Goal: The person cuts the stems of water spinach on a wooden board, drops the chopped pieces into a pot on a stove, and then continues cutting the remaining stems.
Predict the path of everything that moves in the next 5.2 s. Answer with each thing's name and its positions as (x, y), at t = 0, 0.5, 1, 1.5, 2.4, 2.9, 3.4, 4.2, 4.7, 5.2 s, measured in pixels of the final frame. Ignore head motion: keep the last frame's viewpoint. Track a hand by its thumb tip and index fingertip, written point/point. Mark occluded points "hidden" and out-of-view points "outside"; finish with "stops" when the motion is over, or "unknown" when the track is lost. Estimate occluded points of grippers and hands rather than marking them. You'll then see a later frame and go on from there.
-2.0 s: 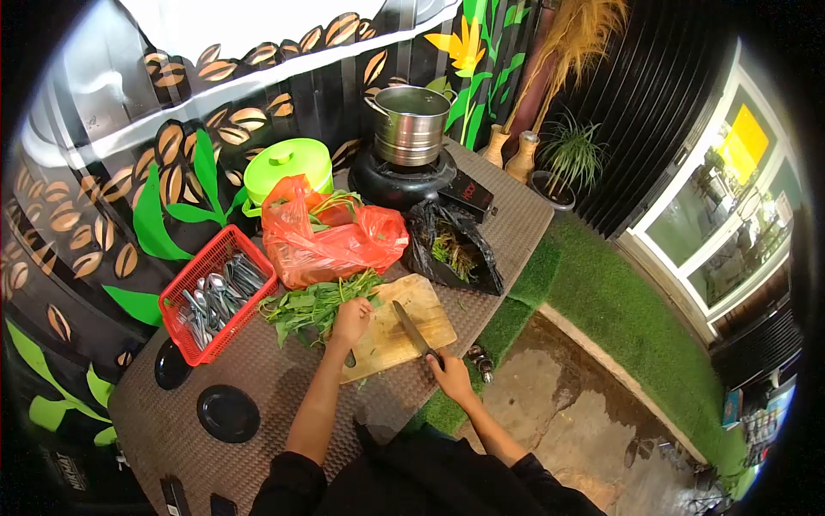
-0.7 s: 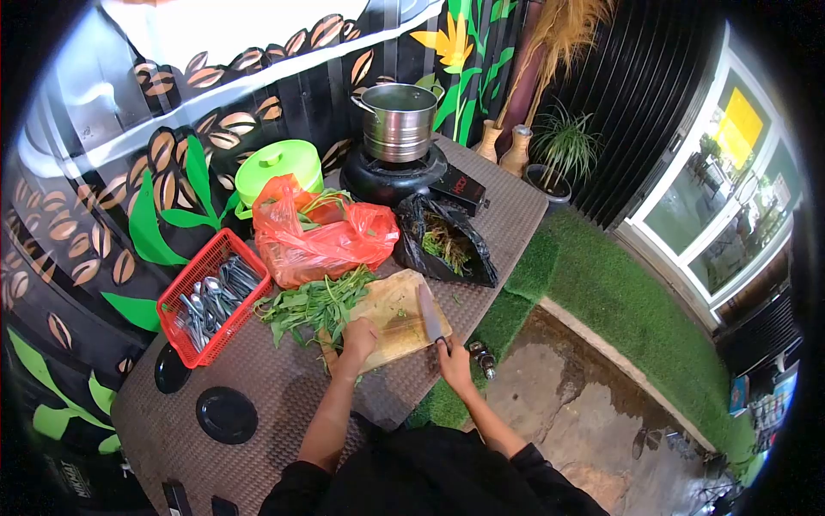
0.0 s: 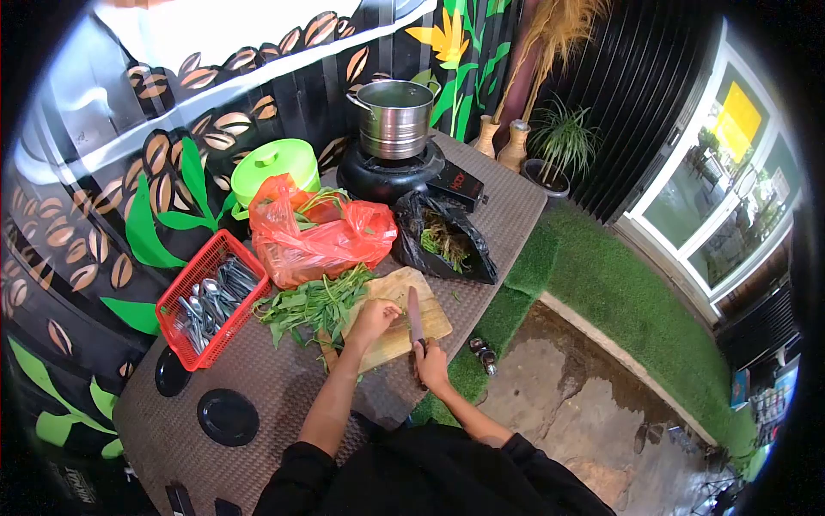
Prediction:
kitchen knife with black handle: (416, 328) (417, 318) (423, 332) (413, 328) (411, 318) (424, 177) (418, 79) stops
pinch of chopped water spinach: (401, 312) (398, 315) (395, 317) (397, 318) (399, 303) (402, 171) (405, 81) (405, 87) hidden hidden
left hand: (394, 312)/(399, 309) (385, 321)/(385, 312) (389, 310)/(396, 303) (391, 322)/(393, 308) (399, 297)/(401, 291) (409, 159)/(408, 155) (405, 78)/(401, 73) (404, 85)/(407, 83) (398, 86)/(399, 82) (392, 85)/(392, 82)
right hand: (417, 339)/(422, 346) (430, 329)/(439, 328) (428, 342)/(436, 342) (417, 340)/(424, 345) (418, 324)/(417, 338) (438, 181)/(436, 198) (424, 82)/(427, 92) (421, 88)/(425, 95) (422, 87)/(426, 95) (422, 89)/(429, 89)

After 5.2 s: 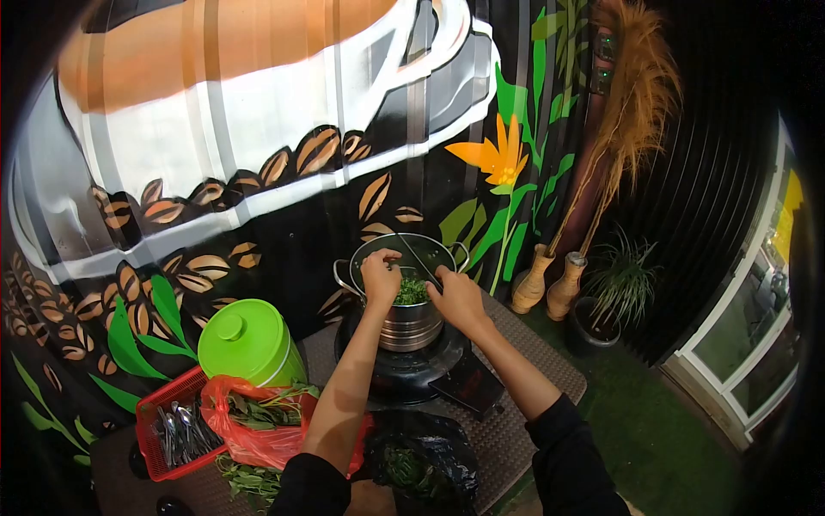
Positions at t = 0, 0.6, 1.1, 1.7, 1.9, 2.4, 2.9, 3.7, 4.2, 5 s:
kitchen knife with black handle: (423, 264) (424, 272) (428, 274) (428, 273) (430, 274) (436, 276) (354, 485) outside outside outside
leafy water spinach stalk: hidden hidden hidden hidden hidden hidden hidden (278, 508) outside outside
left hand: (396, 258)/(397, 252) (406, 259)/(408, 256) (408, 264)/(417, 263) (408, 261)/(415, 260) (407, 258)/(409, 253) (380, 294)/(384, 282) (312, 489)/(314, 483) (273, 500)/(272, 494) outside outside
right hand: (431, 277)/(443, 277) (443, 285)/(442, 275) (444, 287)/(443, 275) (444, 288)/(443, 276) (445, 288)/(446, 278) (453, 297)/(463, 295) (375, 510)/(376, 514) outside outside outside

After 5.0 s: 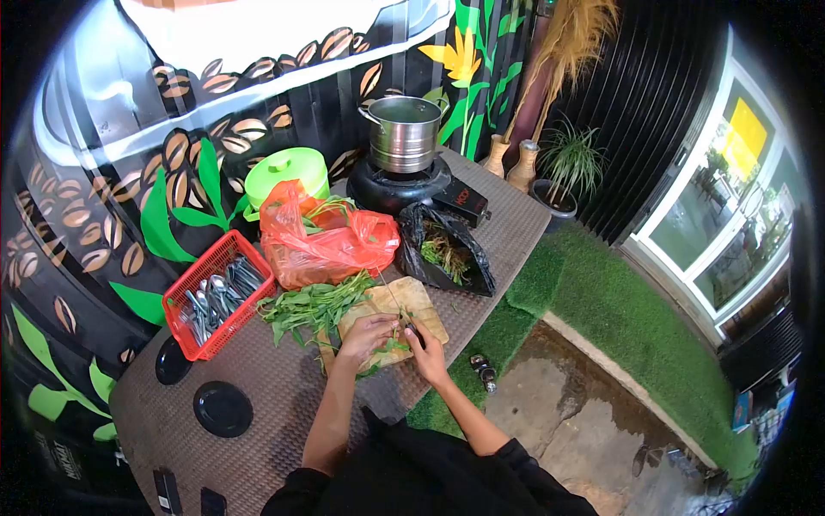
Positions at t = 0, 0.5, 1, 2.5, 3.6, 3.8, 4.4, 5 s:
kitchen knife with black handle: (401, 312) (409, 302) (402, 310) (394, 311) (404, 293) (405, 289) (395, 312) (398, 316)
right hand: (409, 328)/(412, 312) (418, 311)/(420, 308) (416, 315)/(418, 331) (410, 323)/(409, 311) (408, 315)/(416, 313) (414, 309)/(421, 302) (410, 323)/(406, 324) (407, 326)/(410, 327)

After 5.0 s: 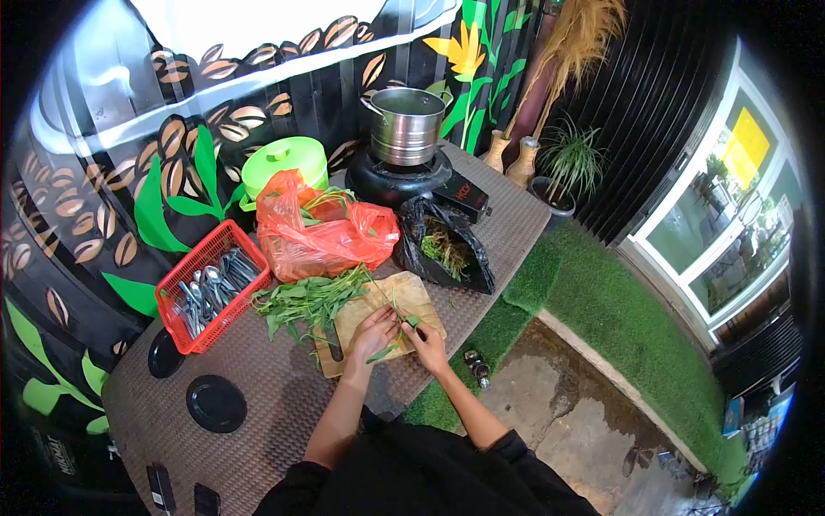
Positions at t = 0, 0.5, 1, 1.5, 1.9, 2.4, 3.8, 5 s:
kitchen knife with black handle: (397, 312) (391, 307) (389, 306) (398, 302) (431, 271) (406, 305) (400, 309) (394, 294)
leafy water spinach stalk: (397, 330) (389, 335) (387, 323) (399, 315) (409, 311) (399, 318) stops
left hand: (390, 313)/(393, 301) (391, 310)/(392, 301) (383, 303)/(379, 300) (373, 299)/(371, 299) (383, 299)/(378, 295) (381, 296)/(377, 293) (375, 299)/(368, 292) (386, 302)/(386, 293)
right hand: (406, 323)/(409, 323) (400, 320)/(404, 309) (395, 314)/(399, 308) (409, 305)/(409, 314) (443, 293)/(442, 290) (419, 321)/(416, 314) (411, 309)/(408, 324) (406, 312)/(400, 304)

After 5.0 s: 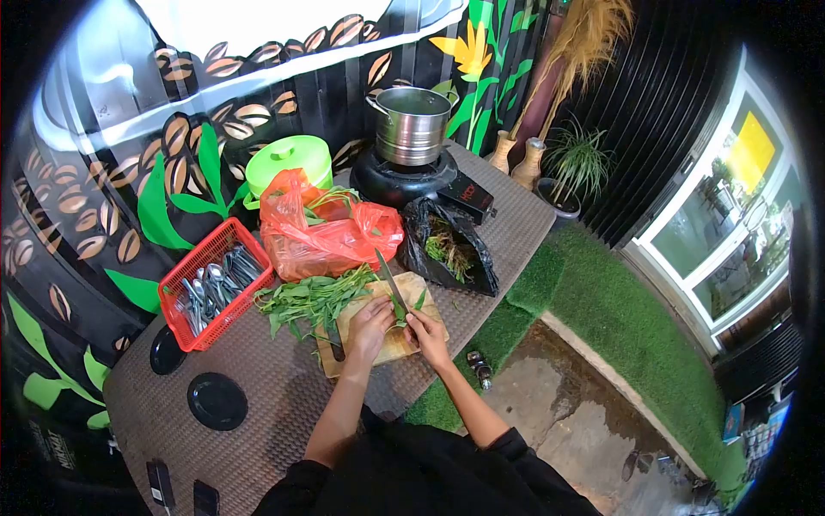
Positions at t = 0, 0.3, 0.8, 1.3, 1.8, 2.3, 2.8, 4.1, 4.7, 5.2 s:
kitchen knife with black handle: (397, 295) (397, 299) (395, 313) (404, 305) (403, 299) (404, 299) (397, 305) (426, 289) stops
leafy water spinach stalk: (401, 315) (399, 313) (394, 320) (395, 323) (399, 325) (401, 324) (394, 328) (413, 319) stops
left hand: (388, 303)/(390, 294) (388, 301)/(388, 295) (372, 296)/(369, 294) (374, 296)/(371, 295) (383, 298)/(382, 298) (390, 300)/(389, 301) (382, 303)/(377, 298) (415, 305)/(417, 299) stops
right hand: (409, 314)/(403, 305) (407, 314)/(404, 306) (406, 311)/(402, 330) (417, 305)/(409, 325) (417, 306)/(408, 315) (414, 308)/(408, 299) (406, 309)/(406, 328) (418, 315)/(420, 316) (446, 303)/(432, 309) (444, 307)/(429, 309)

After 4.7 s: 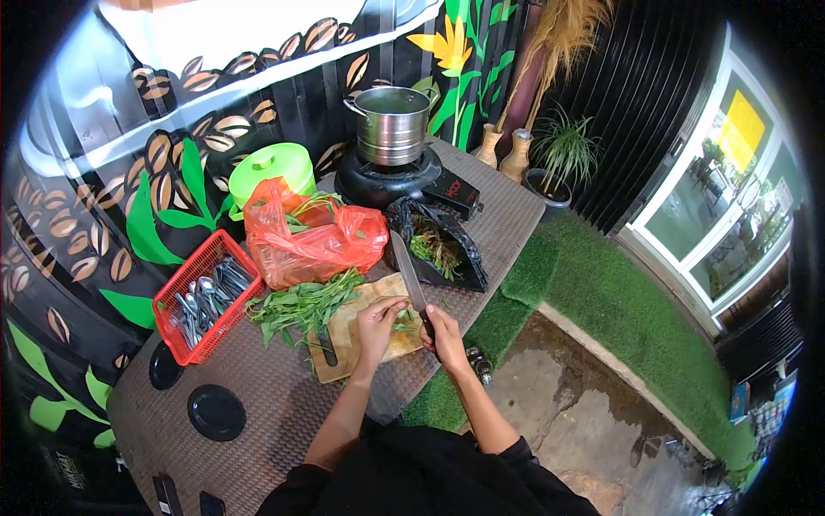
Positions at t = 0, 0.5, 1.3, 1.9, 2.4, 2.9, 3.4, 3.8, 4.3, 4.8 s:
kitchen knife with black handle: (415, 292) (413, 296) (414, 300) (432, 290) stops
leafy water spinach stalk: (405, 317) (403, 318) (397, 322) (414, 297) (415, 296) (416, 297) (420, 302) (427, 302) stops
right hand: (431, 303)/(418, 310) (429, 307)/(415, 310) (432, 313)/(419, 306) (445, 305)/(428, 304) (447, 309)/(430, 299) (444, 309)/(429, 297) (445, 312)/(429, 301) (452, 310)/(434, 314) (449, 313)/(433, 299) (449, 313)/(436, 296)

